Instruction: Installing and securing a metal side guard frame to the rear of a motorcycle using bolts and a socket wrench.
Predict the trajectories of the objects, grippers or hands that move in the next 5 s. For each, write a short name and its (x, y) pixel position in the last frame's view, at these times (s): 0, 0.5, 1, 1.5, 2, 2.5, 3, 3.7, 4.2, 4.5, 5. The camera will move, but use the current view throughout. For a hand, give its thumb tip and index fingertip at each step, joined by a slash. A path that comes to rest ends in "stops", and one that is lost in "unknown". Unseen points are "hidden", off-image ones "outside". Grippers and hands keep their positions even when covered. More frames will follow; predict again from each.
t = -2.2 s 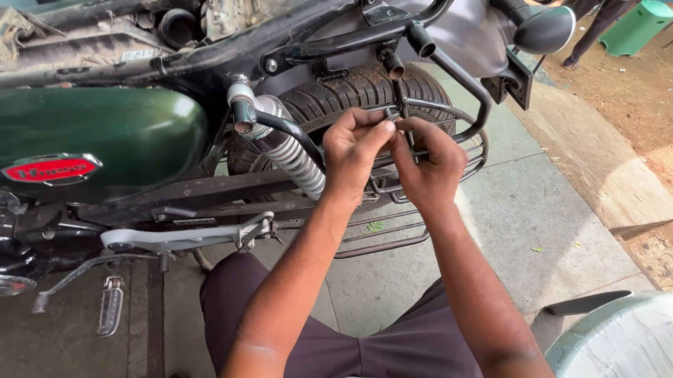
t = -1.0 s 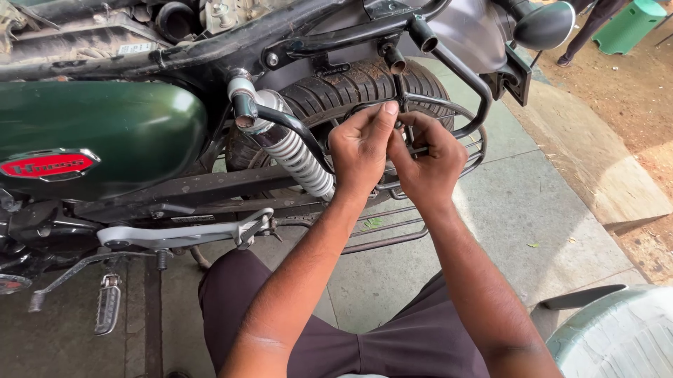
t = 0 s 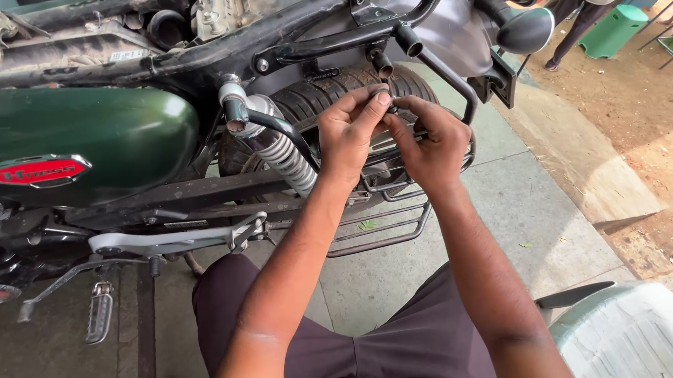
silver L-shaped Allen key: (404, 124) (401, 110) (386, 113) (398, 114) (401, 106) (405, 101) (400, 94) (397, 93) (397, 89) (401, 87) (385, 78)
small dark bolt: (391, 107) (372, 96) (366, 96) (381, 95) (385, 79) (391, 76) hidden hidden hidden hidden hidden
small metal washer: (377, 93) (355, 83) (349, 84) (364, 84) (370, 79) (366, 64) hidden hidden hidden hidden hidden
left hand: (381, 97)/(386, 88) (361, 87)/(362, 87) (356, 89)/(357, 86) (370, 86)/(371, 86) (379, 86)/(380, 79) (363, 69)/(366, 58) (373, 61)/(371, 54) (370, 70)/(378, 48) (372, 64)/(368, 57) (370, 63)/(369, 52) (365, 57)/(363, 44)
right hand: (392, 113)/(402, 98) (426, 117)/(416, 109) (406, 126)/(404, 120) (411, 128)/(403, 128) (412, 124)/(404, 122) (415, 117)/(408, 117) (407, 112)/(408, 109) (406, 104)/(408, 106) (403, 102)/(406, 103) (413, 98)/(411, 98) (383, 83)/(394, 88)

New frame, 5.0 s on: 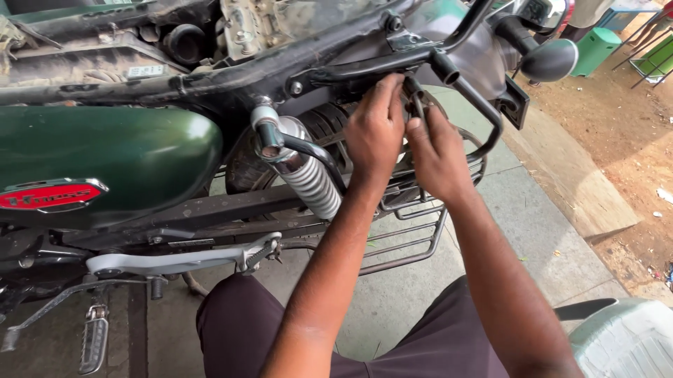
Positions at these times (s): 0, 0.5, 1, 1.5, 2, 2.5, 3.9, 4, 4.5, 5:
silver L-shaped Allen key: (419, 108) (414, 99) (405, 98) (419, 114) (412, 122) (429, 128) (420, 124) (421, 121) (427, 127) (419, 117)
left hand: (397, 86)/(396, 73) (386, 88)/(389, 69) (371, 120)/(370, 109) (407, 97)/(417, 119) (410, 94)/(425, 92) (414, 101)/(430, 97) (410, 97)/(426, 102) (411, 92)/(428, 98) (412, 94)/(428, 97) (410, 87)/(425, 90)
right hand: (417, 113)/(427, 118) (414, 107)/(423, 128) (403, 101)/(412, 111) (424, 94)/(419, 114) (407, 125)/(410, 108) (458, 115)/(436, 140) (419, 128)/(433, 156) (422, 128)/(420, 156) (459, 110)/(442, 143) (427, 116)/(416, 148)

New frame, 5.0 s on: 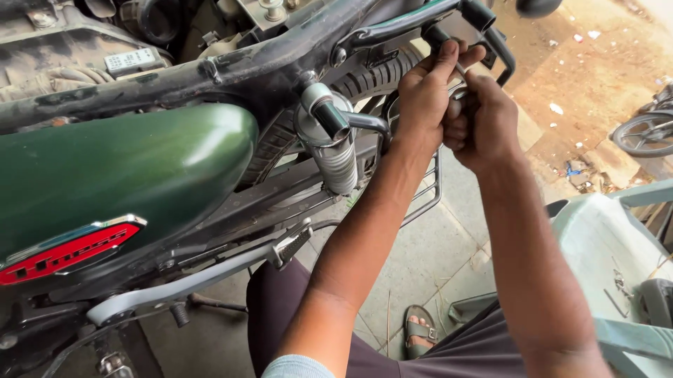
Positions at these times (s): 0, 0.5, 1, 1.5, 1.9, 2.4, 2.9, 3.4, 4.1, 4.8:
silver L-shaped Allen key: (462, 73) (461, 75) (465, 78) (477, 87) (478, 81) (487, 80) (488, 75) (486, 83) (514, 81) (520, 82)
left hand: (449, 42)/(461, 43) (450, 45)/(459, 48) (449, 44)/(460, 51) (462, 59)/(474, 68) (461, 65)/(478, 67) (464, 64)/(475, 71) (470, 62)/(489, 68) (472, 77)/(491, 76) (509, 99)/(509, 63) (523, 105)/(505, 76)
right hand: (473, 71)/(464, 107) (447, 101)/(482, 80) (499, 68)/(471, 93) (511, 76)/(476, 103) (493, 90)/(501, 104) (510, 88)/(523, 85) (513, 93)/(523, 93) (488, 84)/(502, 78) (517, 88)/(514, 54) (515, 79)/(493, 82)

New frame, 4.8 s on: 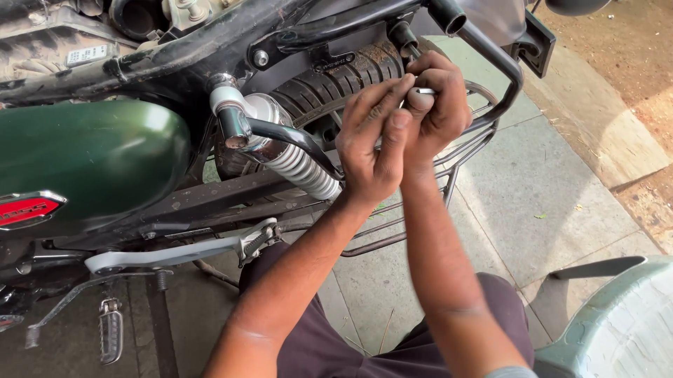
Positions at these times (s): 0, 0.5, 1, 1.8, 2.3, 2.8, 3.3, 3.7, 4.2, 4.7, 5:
silver L-shaped Allen key: (423, 90) (412, 63) (257, 167) (224, 154) (242, 191) (237, 183) (230, 174) (281, 192) (357, 223) (325, 219) (199, 111)
left hand: (409, 118)/(408, 83) (419, 163)/(406, 112) (259, 182)/(296, 165) (218, 176)/(260, 168) (214, 169)/(249, 178) (207, 161)/(242, 173) (204, 158)/(235, 173) (259, 208)/(288, 218) (363, 214)/(370, 210) (227, 217)/(235, 223) (120, 90)/(122, 98)
right hand: (409, 86)/(409, 89) (422, 100)/(414, 94) (264, 226)/(285, 220) (203, 188)/(215, 173) (253, 190)/(288, 214) (241, 197)/(284, 216) (232, 179)/(271, 203) (334, 222)/(334, 220) (398, 203)/(379, 228) (331, 170)/(315, 210) (234, 128)/(217, 144)

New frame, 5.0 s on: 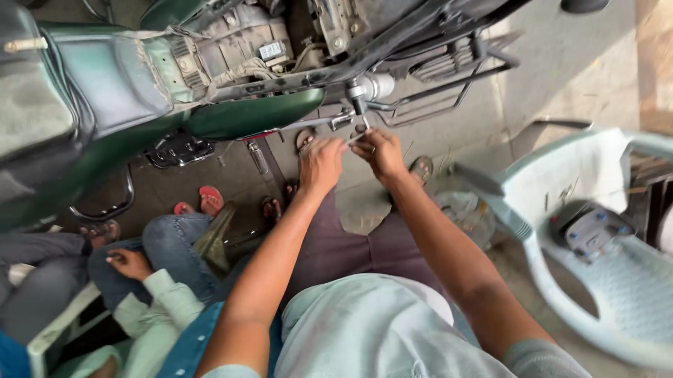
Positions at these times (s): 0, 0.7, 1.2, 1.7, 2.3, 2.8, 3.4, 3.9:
silver L-shaped Allen key: (359, 135) (352, 124) (353, 121) (353, 128) (358, 123) (352, 119) (363, 124) (369, 123)
left hand: (343, 147)/(341, 147) (339, 125)/(335, 120) (348, 123)/(347, 118) (350, 123)/(339, 129) (356, 122)/(340, 133) (338, 118)/(340, 111) (394, 67)/(400, 35) (407, 57)/(420, 17)
right hand: (367, 132)/(357, 134) (370, 121)/(359, 123) (365, 119)/(364, 121) (363, 119)/(353, 127) (367, 123)/(352, 129) (367, 123)/(350, 126) (366, 130)/(357, 131) (373, 123)/(368, 122)

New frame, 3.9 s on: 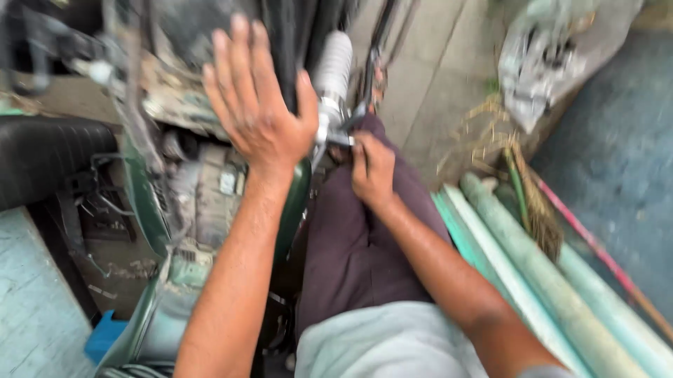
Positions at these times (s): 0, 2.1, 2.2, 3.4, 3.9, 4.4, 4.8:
silver L-shaped Allen key: (352, 142) (353, 140) (352, 139) (370, 131) outside outside outside
left hand: (301, 71)/(255, 26) (311, 77)/(276, 74) (306, 70)/(280, 74) (304, 63)/(264, 14) (319, 53)/(280, 14) (318, 61)/(272, 31) (315, 58)/(273, 31)
right hand: (354, 140)/(350, 140) (359, 139)/(352, 120) (359, 140)/(353, 120) (393, 119)/(370, 137) outside outside outside

